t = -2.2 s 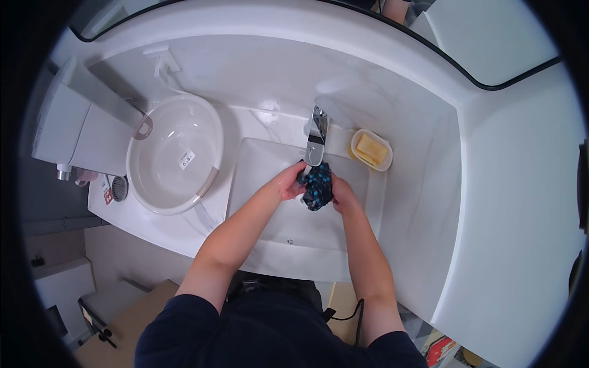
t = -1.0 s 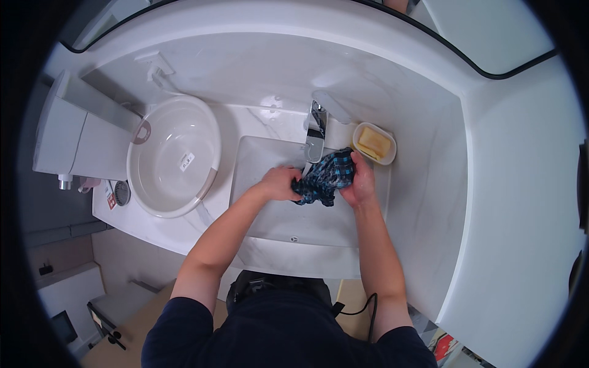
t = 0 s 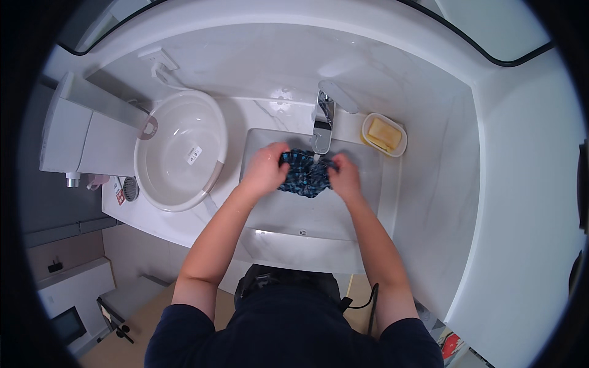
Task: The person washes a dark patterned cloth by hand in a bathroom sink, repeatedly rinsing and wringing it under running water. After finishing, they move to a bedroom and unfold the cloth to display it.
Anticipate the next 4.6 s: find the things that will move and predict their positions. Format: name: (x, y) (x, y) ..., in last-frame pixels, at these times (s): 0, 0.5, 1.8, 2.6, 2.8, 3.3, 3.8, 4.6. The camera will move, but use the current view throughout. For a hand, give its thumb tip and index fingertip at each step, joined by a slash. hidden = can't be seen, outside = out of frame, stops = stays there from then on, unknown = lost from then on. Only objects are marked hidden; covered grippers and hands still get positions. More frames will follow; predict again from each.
dark blue plaid cloth: (306, 174) (326, 173) (322, 176) (303, 181) (304, 175) (314, 176) (312, 180) (301, 174)
left hand: (286, 163)/(286, 154) (292, 162)/(289, 156) (296, 163)/(304, 175) (304, 181)/(303, 165) (281, 160)/(298, 172) (297, 159)/(313, 163) (303, 166)/(309, 169) (290, 137)/(287, 152)
right hand: (328, 171)/(331, 159) (370, 170)/(375, 156) (338, 172)/(335, 152) (309, 166)/(302, 162) (316, 163)/(317, 154) (283, 190)/(288, 182) (308, 162)/(314, 163) (313, 177)/(314, 166)

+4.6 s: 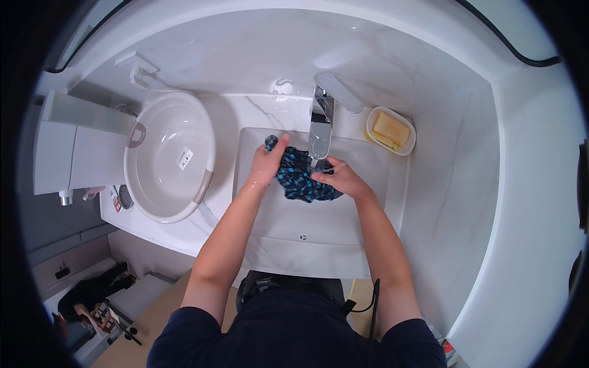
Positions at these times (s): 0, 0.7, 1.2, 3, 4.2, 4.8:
dark blue plaid cloth: (300, 175) (290, 163) (322, 182) (294, 177) (306, 177) (317, 176)
left hand: (286, 136)/(284, 151) (267, 142)/(273, 147) (318, 157)/(335, 171) (302, 150)/(310, 157) (303, 150)/(309, 159) (309, 158)/(311, 160)
right hand: (312, 178)/(314, 164) (315, 173)/(318, 157) (342, 169)/(339, 148) (283, 188)/(288, 185) (310, 165)/(315, 166) (331, 158)/(328, 155)

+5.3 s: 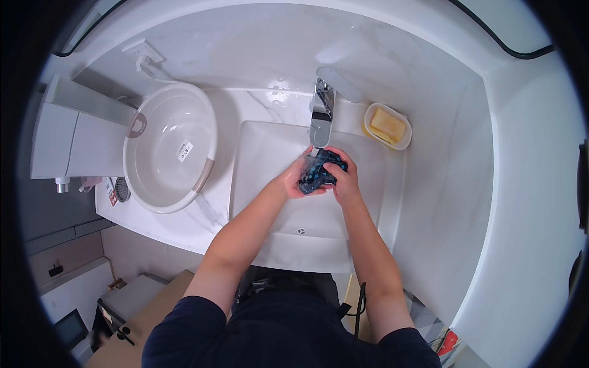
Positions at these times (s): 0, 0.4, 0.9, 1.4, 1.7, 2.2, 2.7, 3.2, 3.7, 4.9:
dark blue plaid cloth: (318, 171) (307, 172) (315, 173) (332, 165) (321, 169) (313, 174) (311, 167) (317, 164) (320, 170) (292, 173)
left hand: (315, 152)/(329, 167) (299, 153)/(302, 152) (311, 154)/(314, 159) (329, 152)/(325, 155) (324, 160)/(317, 160) (307, 158)/(315, 160) (308, 153)/(318, 155) (313, 161)/(307, 153) (322, 152)/(313, 159) (299, 153)/(311, 158)
right hand: (326, 165)/(325, 149) (312, 159)/(315, 150) (318, 153)/(318, 155) (329, 167)/(330, 162) (333, 152)/(326, 151) (314, 153)/(315, 153) (306, 159)/(309, 154) (330, 155)/(322, 150) (324, 160)/(317, 159) (283, 179)/(289, 172)

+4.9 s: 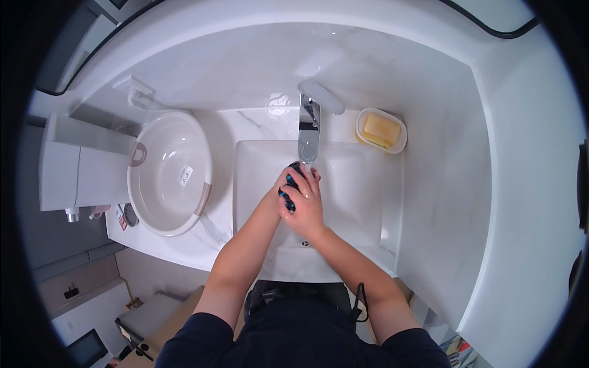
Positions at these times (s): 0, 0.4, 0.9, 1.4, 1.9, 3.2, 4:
dark blue plaid cloth: (291, 187) (312, 189) (300, 189) (306, 179) (309, 191) (335, 183) (302, 180)
left hand: (298, 166)/(310, 170) (306, 167)/(315, 174) (304, 169)/(298, 171) (296, 171)/(288, 155) (302, 171)/(302, 166) (289, 166)/(291, 166) (304, 180)/(309, 180)
right hand: (282, 195)/(286, 187) (316, 160)/(317, 162) (305, 185)/(304, 174) (326, 167)/(324, 169) (315, 183)/(311, 179) (350, 185)/(346, 172) (290, 208)/(297, 170)

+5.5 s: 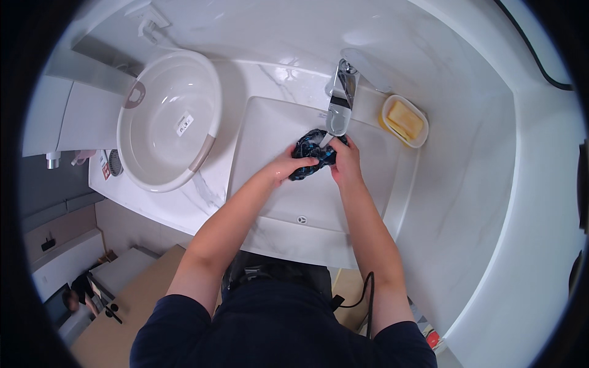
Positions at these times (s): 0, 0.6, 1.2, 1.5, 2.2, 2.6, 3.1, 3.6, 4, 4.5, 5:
dark blue plaid cloth: (314, 152) (307, 162) (310, 158) (301, 160) (300, 160) (319, 162) (319, 156) (325, 161) (330, 163) (307, 157) (335, 157)
left hand: (315, 163)/(308, 149) (308, 135)/(321, 141) (311, 139)/(317, 145) (313, 137)/(320, 142) (310, 131)/(317, 138) (315, 135)/(321, 146) (317, 121)/(316, 135) (299, 161)/(305, 145) (314, 152)/(318, 149) (314, 135)/(321, 147) (292, 169)/(285, 157)
right hand: (330, 139)/(331, 130) (293, 163)/(300, 159) (315, 155)/(323, 148) (292, 160)/(299, 154) (286, 162)/(295, 160) (339, 136)/(331, 140) (327, 160)/(333, 153) (356, 143)/(344, 140) (352, 169)/(344, 143) (320, 170)/(326, 158) (393, 143)/(391, 153)

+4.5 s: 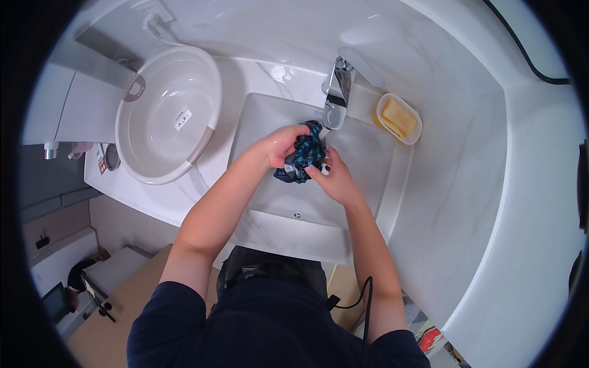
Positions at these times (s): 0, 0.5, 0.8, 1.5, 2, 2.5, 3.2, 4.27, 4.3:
dark blue plaid cloth: (303, 154) (330, 153) (317, 154) (318, 156) (327, 161) (291, 146) (323, 158) (303, 155) (303, 155)
left hand: (310, 132)/(316, 143) (288, 166)/(281, 154) (295, 128)/(305, 135) (290, 168)/(293, 156) (293, 156)/(294, 149) (292, 129)/(297, 128) (322, 139)/(340, 150) (304, 128)/(320, 138) (303, 130)/(319, 138)
right hand: (315, 166)/(321, 154) (387, 140)/(385, 149) (351, 151)/(349, 156) (364, 136)/(363, 137) (402, 136)/(393, 139) (290, 158)/(295, 134) (348, 156)/(347, 134) (292, 164)/(297, 156) (292, 163)/(298, 155)

